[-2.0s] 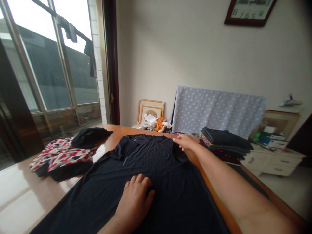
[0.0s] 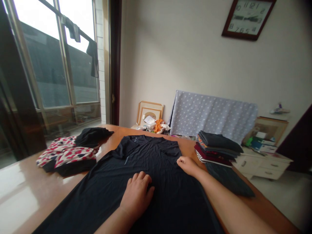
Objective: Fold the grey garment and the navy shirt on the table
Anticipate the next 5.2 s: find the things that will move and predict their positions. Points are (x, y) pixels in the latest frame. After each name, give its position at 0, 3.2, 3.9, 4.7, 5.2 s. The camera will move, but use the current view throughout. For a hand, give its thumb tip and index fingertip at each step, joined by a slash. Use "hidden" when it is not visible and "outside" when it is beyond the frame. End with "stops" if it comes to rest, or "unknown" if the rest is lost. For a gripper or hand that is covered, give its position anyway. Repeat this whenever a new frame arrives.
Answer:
navy shirt: (144, 181) (151, 180) (151, 180) outside outside
left hand: (152, 188)/(151, 186) (133, 137)/(128, 136) (133, 141)/(132, 140) outside outside
right hand: (180, 162)/(179, 165) (173, 140)/(175, 139) (171, 141)/(171, 141) outside outside

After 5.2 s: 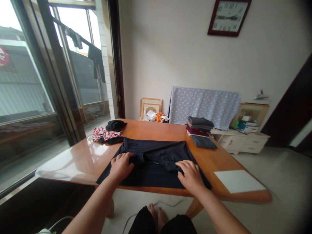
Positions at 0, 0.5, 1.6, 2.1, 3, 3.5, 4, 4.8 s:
left hand: (130, 164)/(132, 157) (137, 165)/(139, 162) (133, 173)/(132, 175) (126, 170)/(123, 170) (125, 171)/(122, 170) (118, 169)/(116, 171) (115, 151)/(116, 154) (121, 142)/(121, 142)
right hand: (182, 172)/(176, 164) (178, 172)/(174, 170) (190, 178)/(186, 174) (192, 167)/(194, 169) (197, 169)/(197, 172) (193, 171)/(193, 170) (181, 165)/(182, 170) unknown

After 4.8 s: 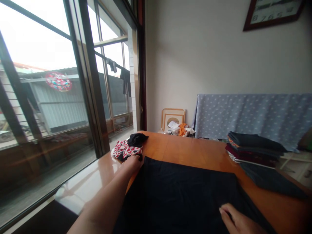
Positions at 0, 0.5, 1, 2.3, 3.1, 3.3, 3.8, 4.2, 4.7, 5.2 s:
left hand: (142, 161)/(142, 161) (152, 156)/(148, 160) unknown

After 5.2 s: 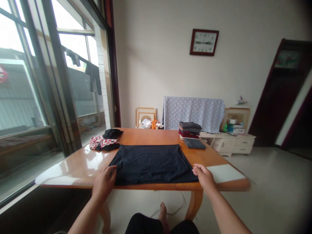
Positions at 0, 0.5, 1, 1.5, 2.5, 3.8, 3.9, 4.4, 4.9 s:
navy shirt: (151, 164) (154, 166) (151, 166) (153, 170) (151, 175) (153, 167) stops
left hand: (116, 170)/(116, 167) (102, 181)/(101, 177) (117, 160)/(114, 158) (125, 149)/(126, 146) (125, 148)/(126, 147) (117, 161)/(118, 162) (116, 165)/(117, 164) (114, 171)/(117, 168) (114, 162)/(114, 163)
right hand: (197, 167)/(194, 165) (201, 176)/(199, 171) (192, 164)/(191, 162) (183, 150)/(181, 148) (177, 147)/(176, 147) (191, 163)/(188, 161) (192, 166)/(189, 164) (194, 171)/(189, 167) (192, 170)/(190, 167)

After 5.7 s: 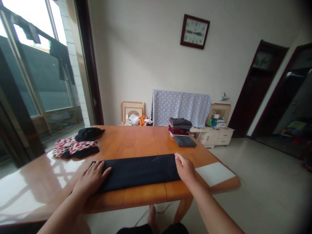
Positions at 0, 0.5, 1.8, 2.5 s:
left hand: (105, 174)/(107, 165) (110, 171)/(103, 163) (111, 172)/(103, 165) (118, 164)/(114, 160)
right hand: (177, 158)/(174, 154) (168, 162)/(174, 155) (152, 169)/(153, 161) (150, 168)/(155, 158)

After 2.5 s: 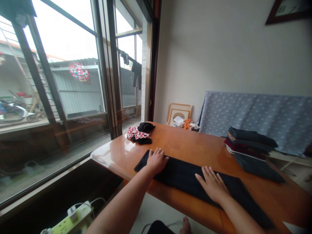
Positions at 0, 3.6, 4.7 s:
navy shirt: (184, 175) (192, 178) (200, 181)
left hand: (168, 159)/(165, 153) (167, 157)/(166, 157) (181, 166)/(180, 165)

